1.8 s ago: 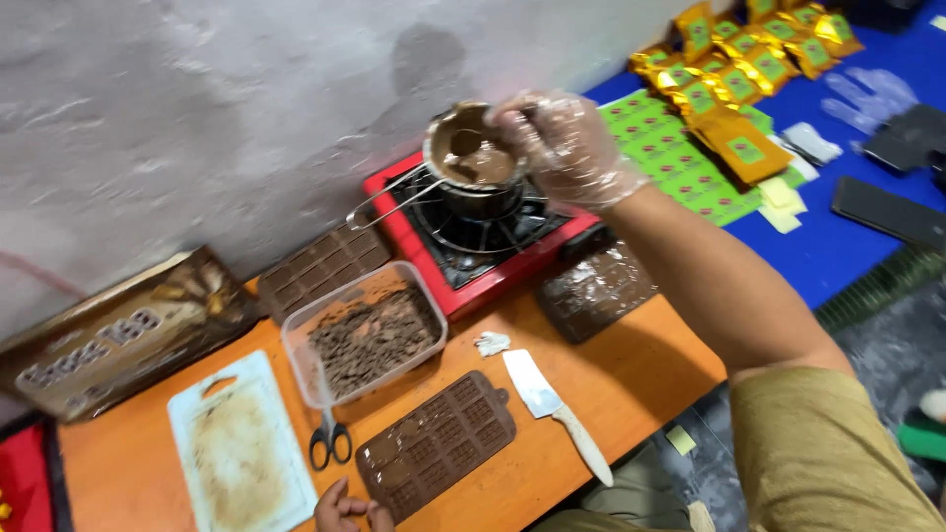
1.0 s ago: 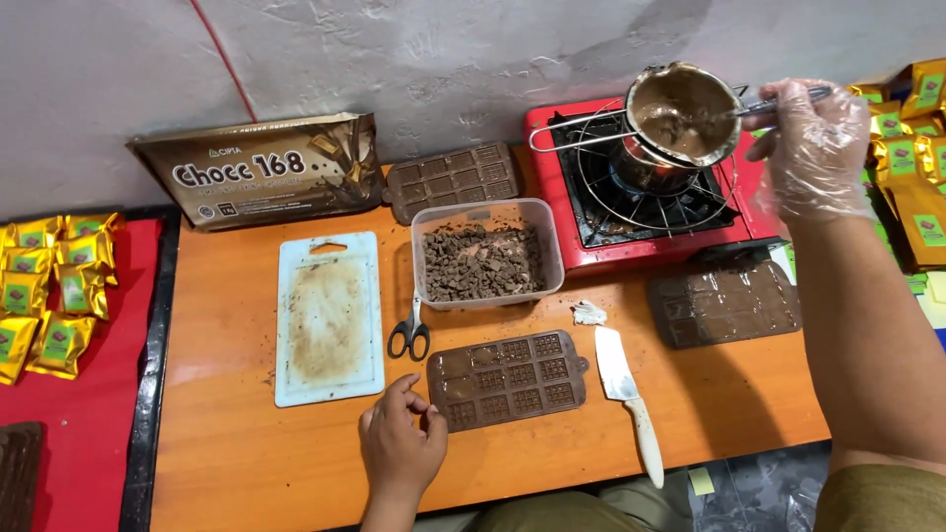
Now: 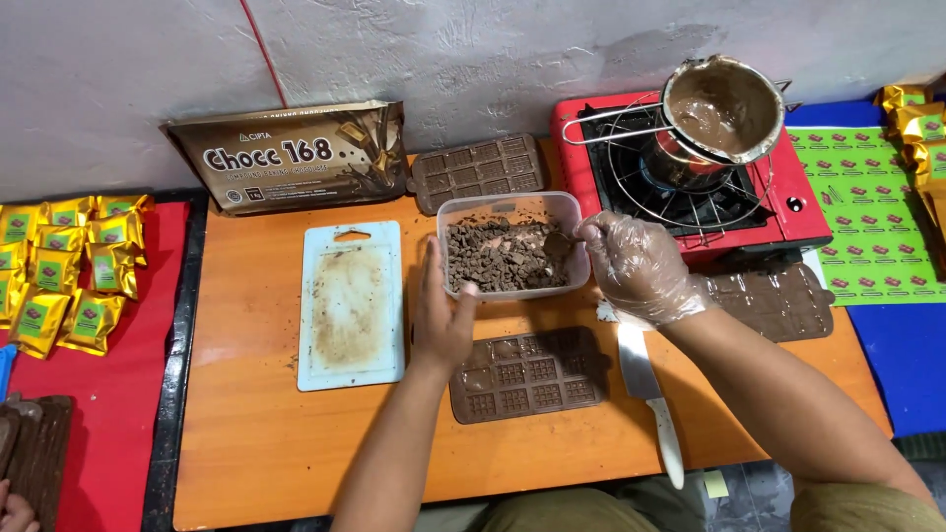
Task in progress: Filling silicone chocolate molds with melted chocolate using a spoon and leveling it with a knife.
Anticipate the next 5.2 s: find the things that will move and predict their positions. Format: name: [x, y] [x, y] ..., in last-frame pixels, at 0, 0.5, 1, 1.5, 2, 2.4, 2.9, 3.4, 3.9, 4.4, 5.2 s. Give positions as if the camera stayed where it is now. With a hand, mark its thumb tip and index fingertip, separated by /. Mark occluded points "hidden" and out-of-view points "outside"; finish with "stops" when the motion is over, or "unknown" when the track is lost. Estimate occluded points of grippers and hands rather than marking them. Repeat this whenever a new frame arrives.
metal spoon: [569, 241] [515, 259] [500, 238] [473, 250] [504, 242] [494, 243] [521, 233] [542, 254] [514, 254] [518, 237] [574, 216]
left hand: [471, 286]/[437, 239] [488, 296]/[430, 247] [478, 294]/[431, 248] [476, 294]/[433, 247] [478, 295]/[434, 249] [477, 292]/[434, 248] [490, 297]/[432, 250] [491, 293]/[430, 252] [492, 295]/[428, 250] [492, 297]/[427, 250] [484, 302]/[432, 260]
right hand: [584, 230]/[587, 235] [527, 232]/[514, 249] [523, 220]/[511, 226] [473, 240]/[470, 249] [515, 215]/[511, 243] [500, 212]/[496, 234] [521, 228]/[522, 225] [543, 248]/[550, 252] [518, 225]/[511, 251] [528, 212]/[517, 228] [599, 187]/[576, 201]

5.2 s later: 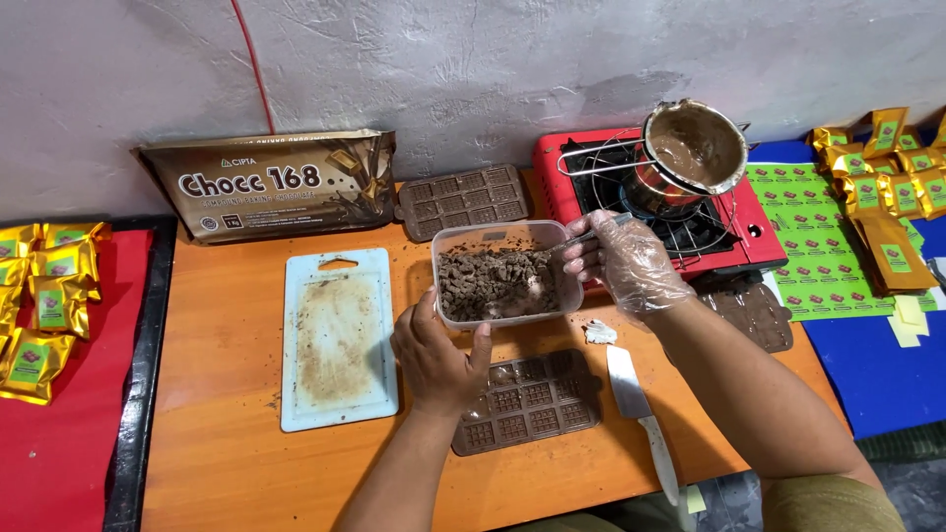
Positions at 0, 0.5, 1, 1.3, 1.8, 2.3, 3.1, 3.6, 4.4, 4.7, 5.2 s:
metal spoon: [569, 242] [587, 235] [592, 232] [619, 220] [727, 160] [739, 146] [756, 161] [749, 166] [790, 130] [812, 116] [784, 145]
small metal melting pot with wire handle: [693, 148] [693, 148] [693, 148] [693, 148] [693, 148] [693, 148] [693, 148] [693, 148] [725, 124] [749, 96] [740, 122]
left hand: [486, 329]/[432, 287] [480, 328]/[431, 292] [480, 325]/[432, 290] [482, 325]/[433, 289] [477, 325]/[431, 293] [475, 325]/[428, 295] [547, 268]/[517, 225] [604, 187]/[598, 139] [622, 162]/[599, 143] [631, 141]/[607, 119] [624, 159]/[601, 139]
right hand: [592, 215]/[570, 228] [629, 198]/[607, 214] [637, 190]/[614, 207] [669, 180]/[645, 195] [803, 123]/[768, 146] [764, 142]/[746, 139] [767, 167]/[774, 153] [773, 163]/[762, 162] [817, 130]/[808, 129] [834, 123]/[831, 117] [816, 147]/[803, 144]

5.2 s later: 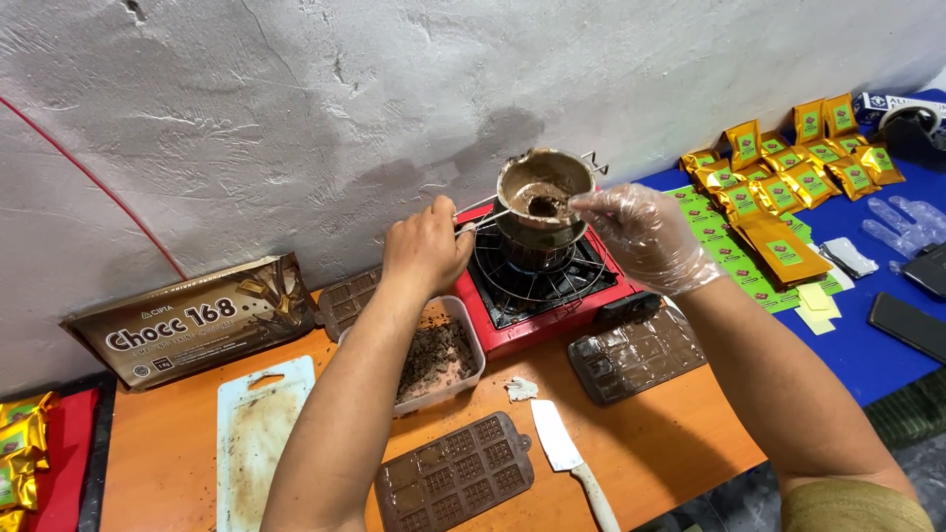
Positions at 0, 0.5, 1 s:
metal spoon: [563, 205] [559, 225] [560, 240]
small metal melting pot with wire handle: [545, 189] [542, 209] [542, 213]
left hand: [468, 237]/[447, 225] [468, 250]/[450, 238] [462, 258]/[443, 220]
right hand: [588, 202]/[576, 202] [584, 230]/[572, 230] [578, 261]/[572, 249]

